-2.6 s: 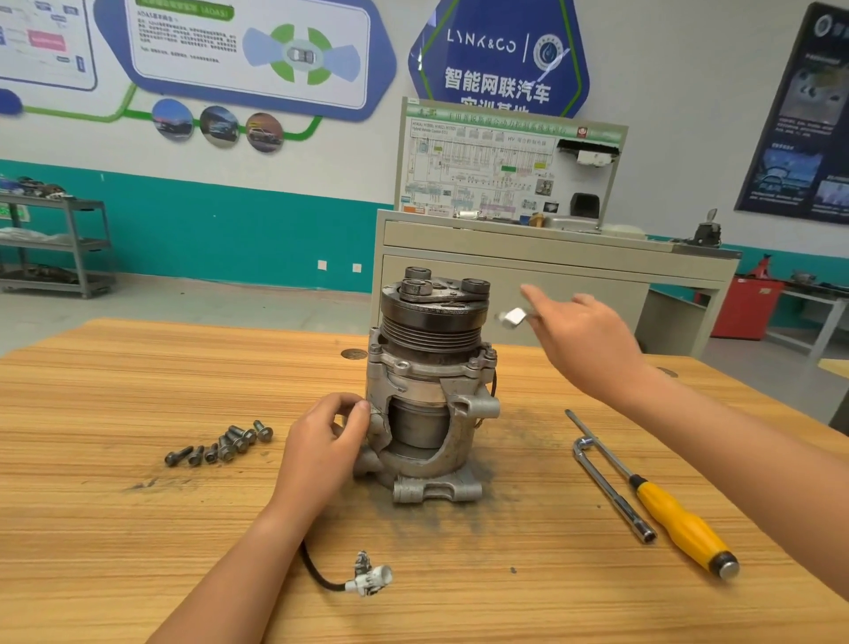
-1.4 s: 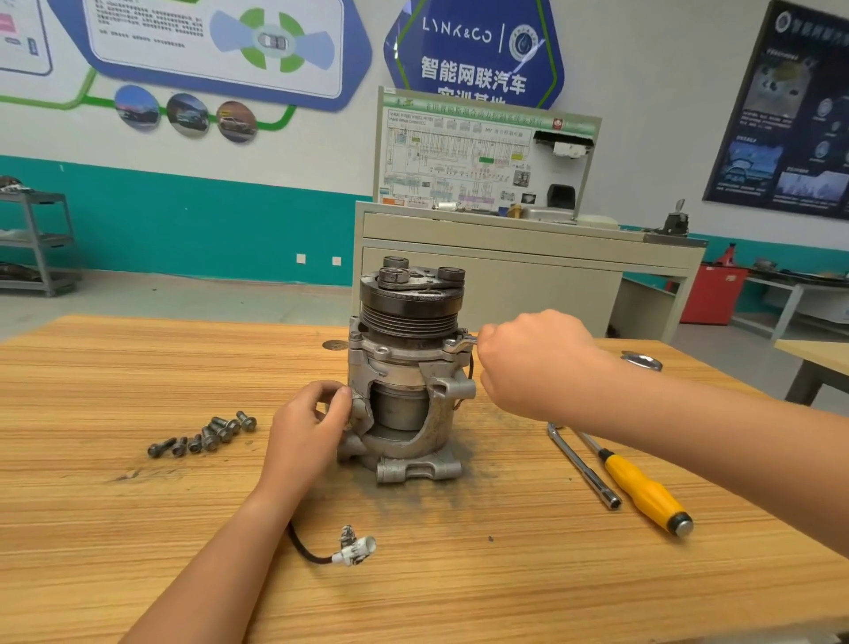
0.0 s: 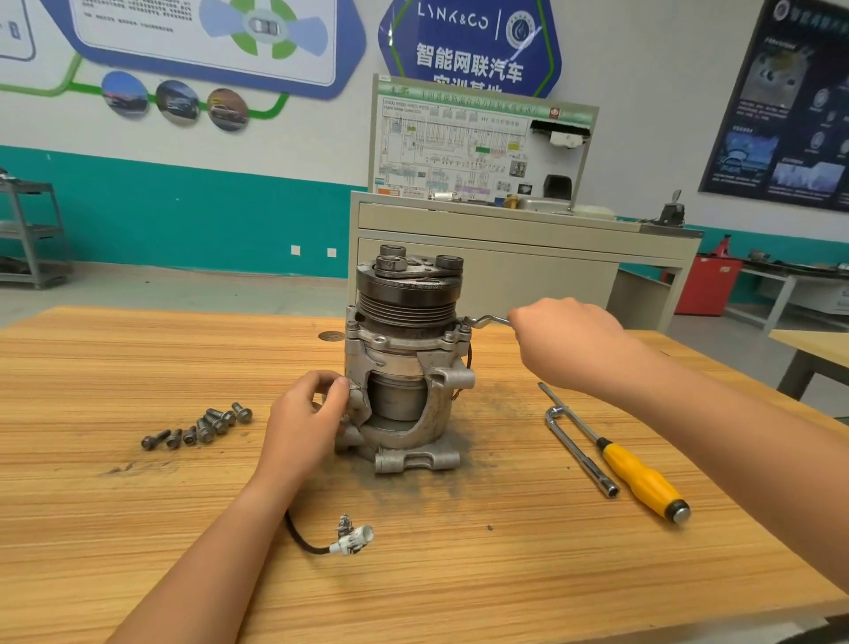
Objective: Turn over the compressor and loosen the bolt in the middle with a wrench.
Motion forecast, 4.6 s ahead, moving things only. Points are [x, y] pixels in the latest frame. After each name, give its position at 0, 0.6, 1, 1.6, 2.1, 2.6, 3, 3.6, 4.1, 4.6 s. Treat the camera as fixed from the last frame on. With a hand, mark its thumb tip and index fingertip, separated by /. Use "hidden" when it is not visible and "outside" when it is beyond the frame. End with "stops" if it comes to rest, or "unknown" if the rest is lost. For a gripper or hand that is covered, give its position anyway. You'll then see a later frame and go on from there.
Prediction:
silver offset ring wrench: [508, 323] [507, 315] [477, 298] [506, 328] [506, 317] [492, 293] [526, 330] [491, 317] stops
left hand: [341, 378]/[353, 385] [341, 378]/[354, 381] [339, 379]/[353, 381] [340, 378]/[353, 380] [339, 379]/[352, 381] [340, 379]/[354, 382] [343, 382]/[351, 398] [354, 387]/[350, 395] [359, 393]/[350, 387] [359, 392]/[351, 389]
right hand: [531, 329]/[514, 331] [533, 309]/[521, 308] [488, 295]/[472, 290] [528, 341]/[503, 333] [530, 314]/[525, 323] [502, 290]/[491, 277] [515, 330]/[512, 332] [518, 326]/[504, 322] stops

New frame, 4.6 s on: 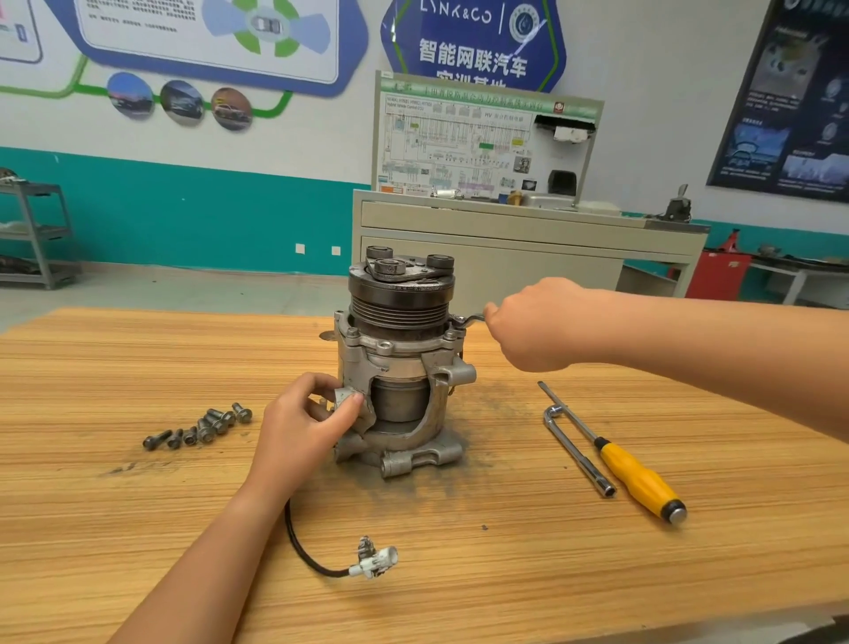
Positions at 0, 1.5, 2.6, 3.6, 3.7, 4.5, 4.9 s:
silver offset ring wrench: [484, 317] [510, 291] [495, 315] [476, 302] [471, 299] [501, 323] [488, 318]
left hand: [356, 394]/[347, 391] [345, 388]/[344, 358] [355, 399]/[339, 358] [354, 403]/[347, 367] [354, 403]/[347, 369] [350, 402]/[343, 381] [351, 401]/[343, 379]
right hand: [511, 325]/[499, 325] [513, 307]/[506, 289] [533, 321]/[509, 318] [507, 296]/[489, 289] [507, 302]/[488, 293] [530, 328]/[508, 324] [527, 338]/[506, 325]

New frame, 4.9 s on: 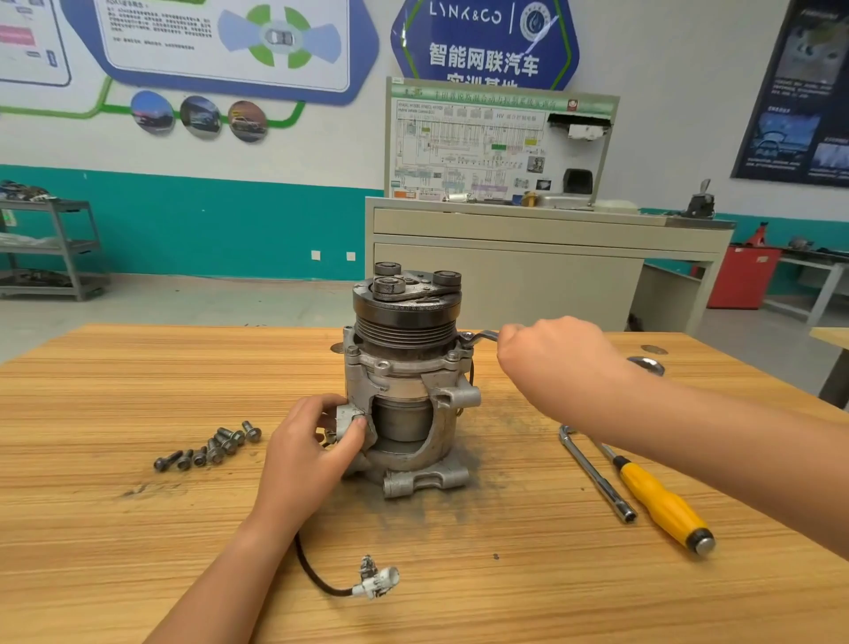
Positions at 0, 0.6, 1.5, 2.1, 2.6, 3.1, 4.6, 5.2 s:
silver offset ring wrench: [497, 336] [512, 334] [520, 314] [497, 338] [490, 339] [502, 334] stops
right hand: [539, 358]/[517, 343] [542, 335]/[534, 340] [514, 321]/[517, 325] [534, 353]/[515, 342] [540, 361]/[519, 352] [531, 335]/[511, 323] [534, 349]/[520, 347] [543, 328]/[516, 324]

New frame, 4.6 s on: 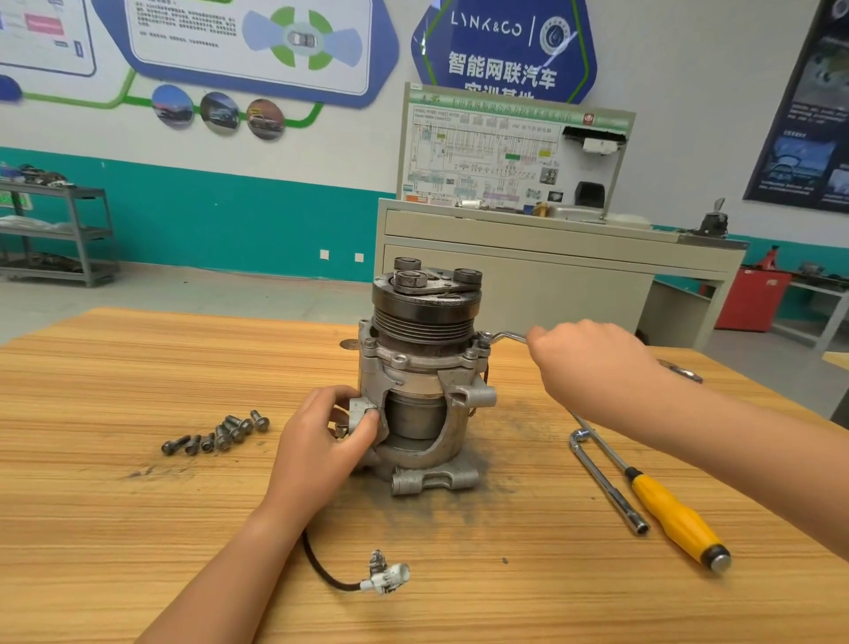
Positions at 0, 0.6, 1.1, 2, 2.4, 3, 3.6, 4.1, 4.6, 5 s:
silver offset ring wrench: [525, 339] [526, 333] [521, 322] [520, 336] [519, 338] [503, 317] [540, 345] [519, 337] [531, 338] [505, 317]
left hand: [372, 413]/[362, 391] [375, 411]/[365, 391] [377, 411]/[361, 384] [373, 411]/[336, 372] [371, 413]/[333, 377] [372, 414]/[325, 369] [372, 411]/[362, 389] stops
right hand: [552, 351]/[538, 348] [563, 330]/[534, 325] [554, 322]/[529, 311] [544, 336]/[523, 333] [532, 350]/[532, 339] [558, 340]/[531, 328] [543, 345]/[520, 324] [560, 348]/[529, 325] [555, 343]/[538, 331] [523, 305]/[494, 294]

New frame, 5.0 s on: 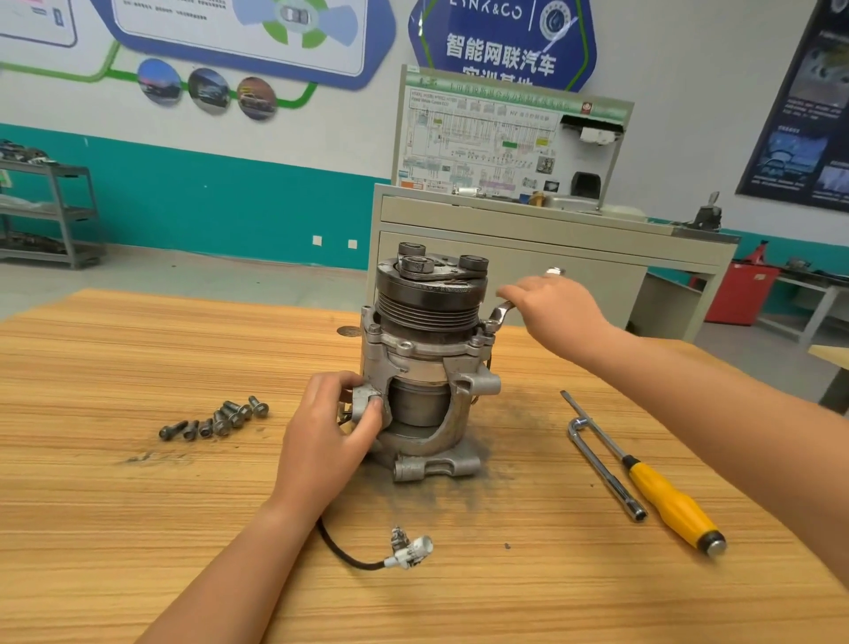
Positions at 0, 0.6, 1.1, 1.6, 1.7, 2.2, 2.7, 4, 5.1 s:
silver offset ring wrench: [508, 305] [558, 302] [527, 326] [537, 324] [538, 322] [531, 263] [578, 321] [516, 323] [527, 309]
left hand: [374, 401]/[364, 378] [376, 400]/[366, 378] [376, 398]/[367, 380] [370, 401]/[367, 382] [371, 401]/[366, 381] [377, 395]/[372, 378] [362, 389]/[368, 385] stops
right hand: [526, 294]/[497, 282] [552, 310]/[546, 324] [561, 346]/[546, 338] [550, 329]/[558, 333] [561, 324]/[557, 328] [536, 261]/[537, 262] [579, 319]/[574, 330] [557, 339]/[543, 348] [553, 304]/[537, 302]

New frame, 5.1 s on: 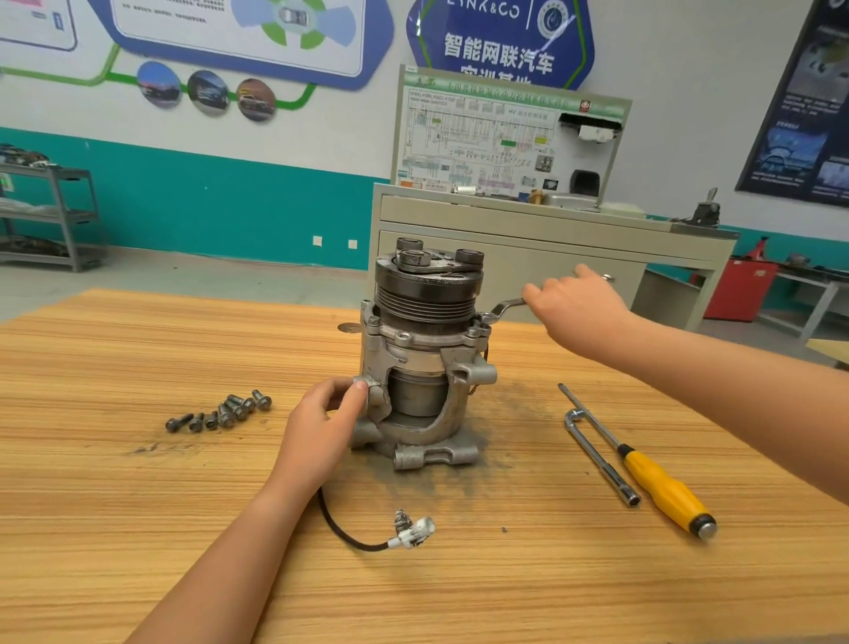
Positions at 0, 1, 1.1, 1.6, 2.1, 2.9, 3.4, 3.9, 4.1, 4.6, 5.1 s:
silver offset ring wrench: [523, 301] [520, 315] [517, 313] [519, 314] [515, 317] [502, 292] [547, 276] [527, 318] [506, 313] [523, 305] [507, 271]
right hand: [548, 297]/[532, 295] [552, 324]/[529, 314] [555, 321]/[537, 320] [560, 326]/[544, 321] [559, 329]/[549, 337] [521, 289]/[496, 278] [540, 286]/[531, 278] [545, 325]/[530, 318] [549, 326]/[519, 297] [549, 299]/[533, 298] [513, 272]/[507, 258]

